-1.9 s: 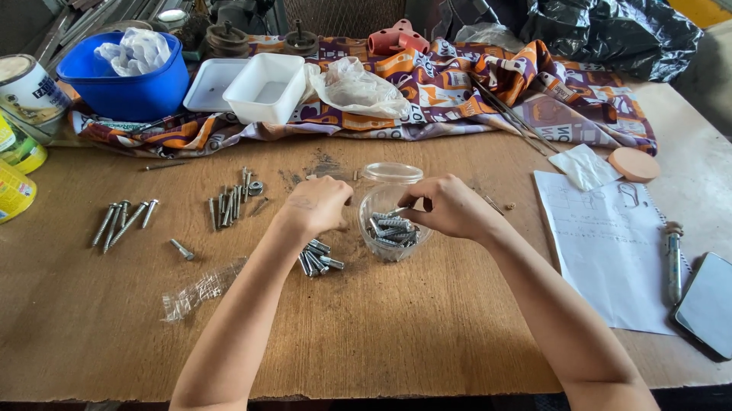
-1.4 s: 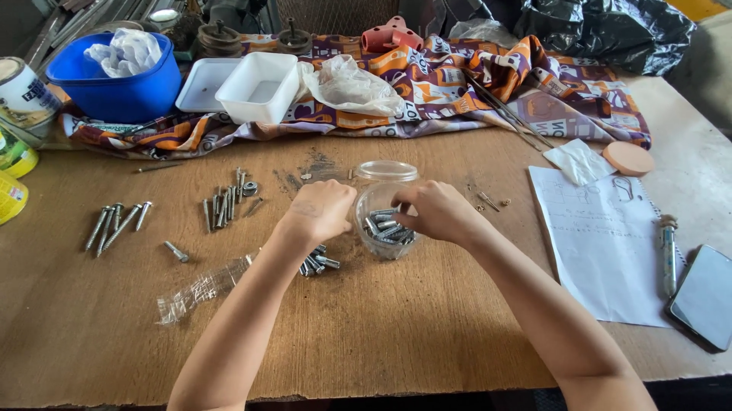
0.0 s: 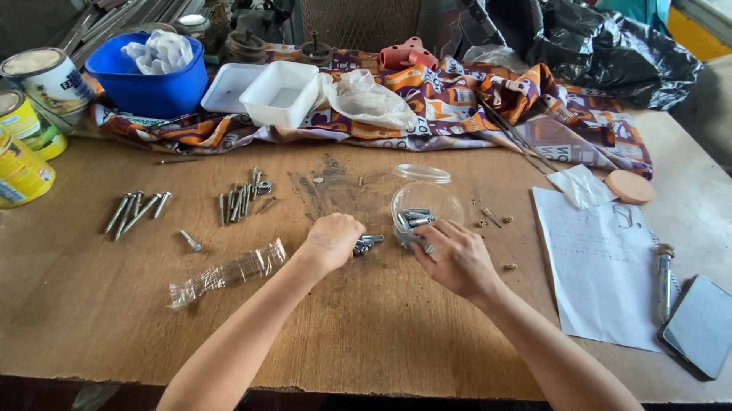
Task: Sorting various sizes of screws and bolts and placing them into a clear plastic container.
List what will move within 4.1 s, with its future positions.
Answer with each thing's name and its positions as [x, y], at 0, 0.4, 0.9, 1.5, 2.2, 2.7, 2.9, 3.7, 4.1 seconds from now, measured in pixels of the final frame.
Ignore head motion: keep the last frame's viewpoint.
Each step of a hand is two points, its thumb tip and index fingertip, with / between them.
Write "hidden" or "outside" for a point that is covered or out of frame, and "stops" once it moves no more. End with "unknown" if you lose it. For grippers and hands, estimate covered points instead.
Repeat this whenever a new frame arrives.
silver hex bolt: hidden [352, 230] [352, 219] [417, 209] [409, 211] hidden hidden hidden hidden
silver hex bolt: hidden hidden hidden hidden hidden [372, 201] [389, 194] [416, 208] [416, 206]
left hand: [344, 259]/[349, 243] [348, 230]/[350, 231] [349, 228]/[353, 217] [407, 218]/[415, 197] [361, 233]/[358, 230] [359, 216]/[357, 205] [384, 208]/[380, 193] [346, 228]/[345, 231] [340, 238]/[342, 226]
right hand: [417, 242]/[415, 234] [417, 239]/[410, 228] [428, 230]/[422, 219] [437, 220]/[432, 210] [424, 213]/[418, 213] [411, 188]/[408, 181] [400, 197]/[395, 185] [423, 210]/[427, 207] [425, 209]/[428, 210]

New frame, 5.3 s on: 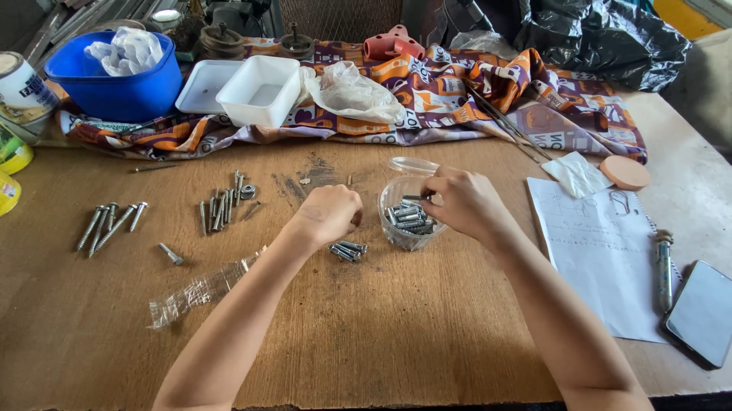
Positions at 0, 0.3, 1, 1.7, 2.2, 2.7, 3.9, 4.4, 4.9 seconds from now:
silver hex bolt: hidden hidden [369, 207] [413, 193] [406, 204] hidden hidden hidden hidden
silver hex bolt: hidden hidden hidden hidden hidden [362, 229] [407, 204] hidden hidden
silver hex bolt: hidden hidden hidden hidden hidden [341, 253] [343, 254] [394, 218] [422, 205]
left hand: [351, 233]/[351, 230] [345, 236]/[346, 234] [358, 217]/[356, 210] [344, 227]/[346, 226] [345, 253]/[345, 243] [355, 239]/[360, 233] [334, 254]/[337, 238] [378, 228]/[372, 220] [377, 223]/[374, 216]
right hand: [421, 203]/[428, 198] [421, 203]/[423, 199] [406, 201]/[397, 192] [427, 202]/[425, 195] [424, 200]/[423, 194] [412, 199]/[403, 192] [417, 211]/[413, 203] [397, 226]/[392, 220] [428, 204]/[424, 199]

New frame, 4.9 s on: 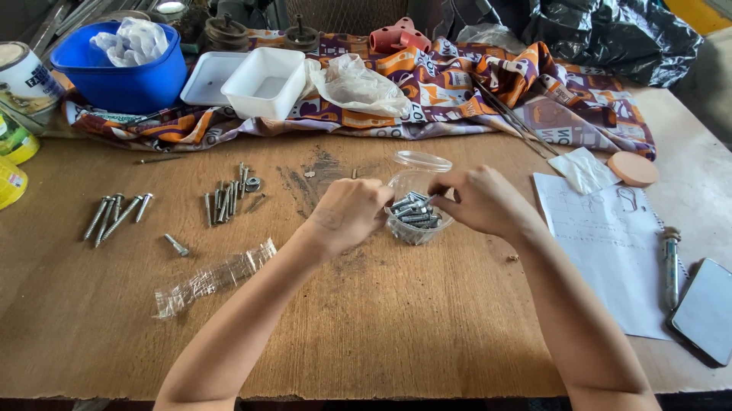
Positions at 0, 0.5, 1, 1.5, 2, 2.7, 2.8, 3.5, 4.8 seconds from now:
bunch of long thick screws: [114, 216] [114, 216] [114, 216] [114, 216] [130, 205] [156, 224] [150, 224] [154, 222] [291, 233]
bunch of thin screws: [225, 199] [225, 199] [225, 199] [225, 199] [225, 199] [225, 199] [225, 199] [227, 198] [339, 261]
short hex-head lag screw: [176, 244] [176, 244] [176, 244] [176, 244] [176, 244] [176, 244] [176, 244] [173, 238] [305, 251]
left hand: [382, 218]/[378, 212] [370, 220]/[368, 211] [365, 220]/[360, 213] [275, 197]/[266, 181] [149, 204]/[125, 191] [169, 229]/[162, 207] [175, 234]/[166, 210] [202, 241]/[182, 223] [284, 206]/[268, 186]
right hand: [434, 200]/[430, 195] [425, 213]/[419, 207] [412, 199]/[404, 192] [429, 201]/[416, 193] [430, 204]/[417, 200] [366, 275]/[364, 270] [356, 286]/[349, 279] [195, 212]/[208, 180] [373, 282]/[357, 260]

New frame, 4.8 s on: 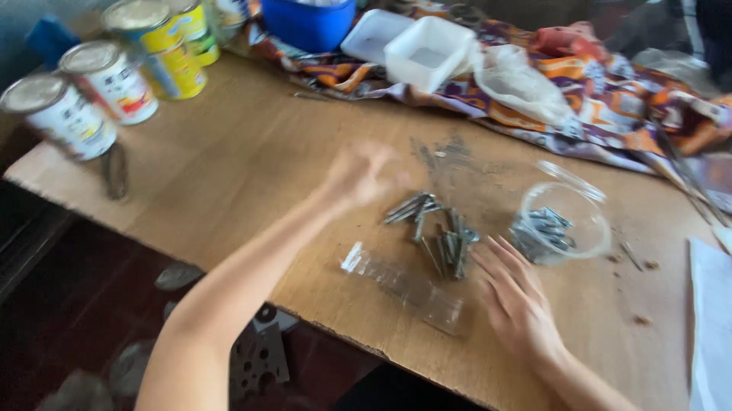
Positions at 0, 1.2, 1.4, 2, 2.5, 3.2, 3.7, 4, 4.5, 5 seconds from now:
clear plastic wrapper strip: [401, 288] [386, 292] [385, 299] [359, 355] hidden hidden hidden hidden hidden hidden
long dark screw: [315, 97] [316, 99] [337, 124] [403, 201] hidden hidden hidden hidden hidden hidden
left hand: [407, 178]/[396, 154] [305, 105]/[311, 93] [332, 123]/[334, 112] [403, 209]/[407, 192] [382, 195]/[395, 179] [388, 194]/[384, 161] [475, 201]/[490, 170] [464, 217]/[476, 190] [450, 201]/[459, 179] [449, 202]/[457, 182]
right hand: [481, 282]/[473, 255] [442, 356]/[432, 326] [433, 363]/[429, 329] [414, 395]/[408, 384] [308, 409]/[294, 403] [527, 291]/[526, 278] [569, 261]/[577, 242] [563, 266]/[569, 247] [578, 266]/[569, 250] [551, 276]/[549, 251]

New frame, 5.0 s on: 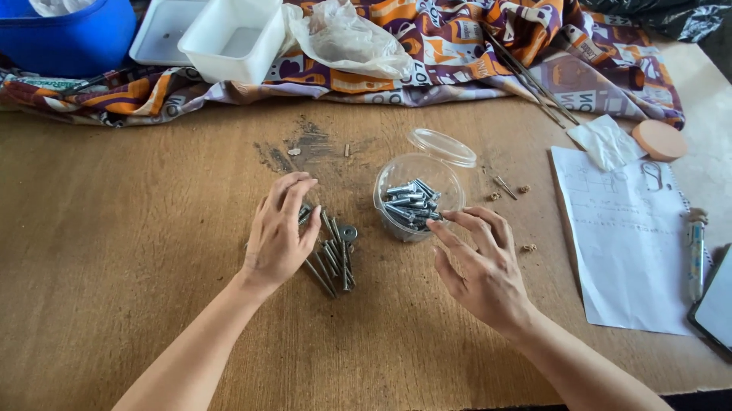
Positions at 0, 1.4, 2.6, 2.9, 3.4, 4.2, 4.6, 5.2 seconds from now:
clear round plastic container with lid: [417, 198] [413, 213] [405, 217] stops
thin long screw: hidden hidden hidden hidden [361, 232] [310, 190] [309, 191] [325, 197]
left hand: [318, 208]/[316, 185] [291, 217]/[277, 217] [317, 212]/[320, 203] [333, 224]/[336, 209] [356, 255]/[367, 234] [322, 198]/[321, 181] [319, 198]/[322, 186] [332, 215]/[334, 202]
right hand: [439, 250]/[427, 227] [435, 265]/[432, 231] [413, 278]/[408, 262] [363, 293]/[340, 286] [367, 243]/[368, 227] [346, 230]/[352, 221] [335, 234]/[349, 232] [325, 199]/[327, 194]

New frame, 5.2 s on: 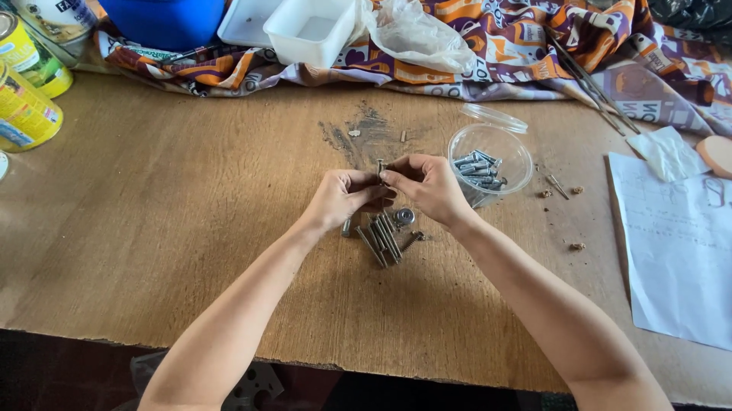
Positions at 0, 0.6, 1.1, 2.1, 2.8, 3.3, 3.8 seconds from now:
thin long screw: [381, 174] [360, 160] [369, 164] [362, 163] [368, 167] [356, 161] [359, 161]
thin long screw: hidden hidden [387, 173] [370, 166] hidden hidden hidden
left hand: [386, 191]/[389, 180] [370, 170]/[374, 169] [378, 178]/[381, 173] [375, 172]/[375, 164] [377, 186]/[375, 175] [377, 169]/[373, 164] [373, 171]/[370, 164]
right hand: [382, 174]/[384, 170] [379, 207]/[379, 199] [395, 160]/[390, 153] [377, 226]/[395, 226] [385, 187]/[386, 182] [366, 235]/[385, 228] [387, 199]/[394, 203]

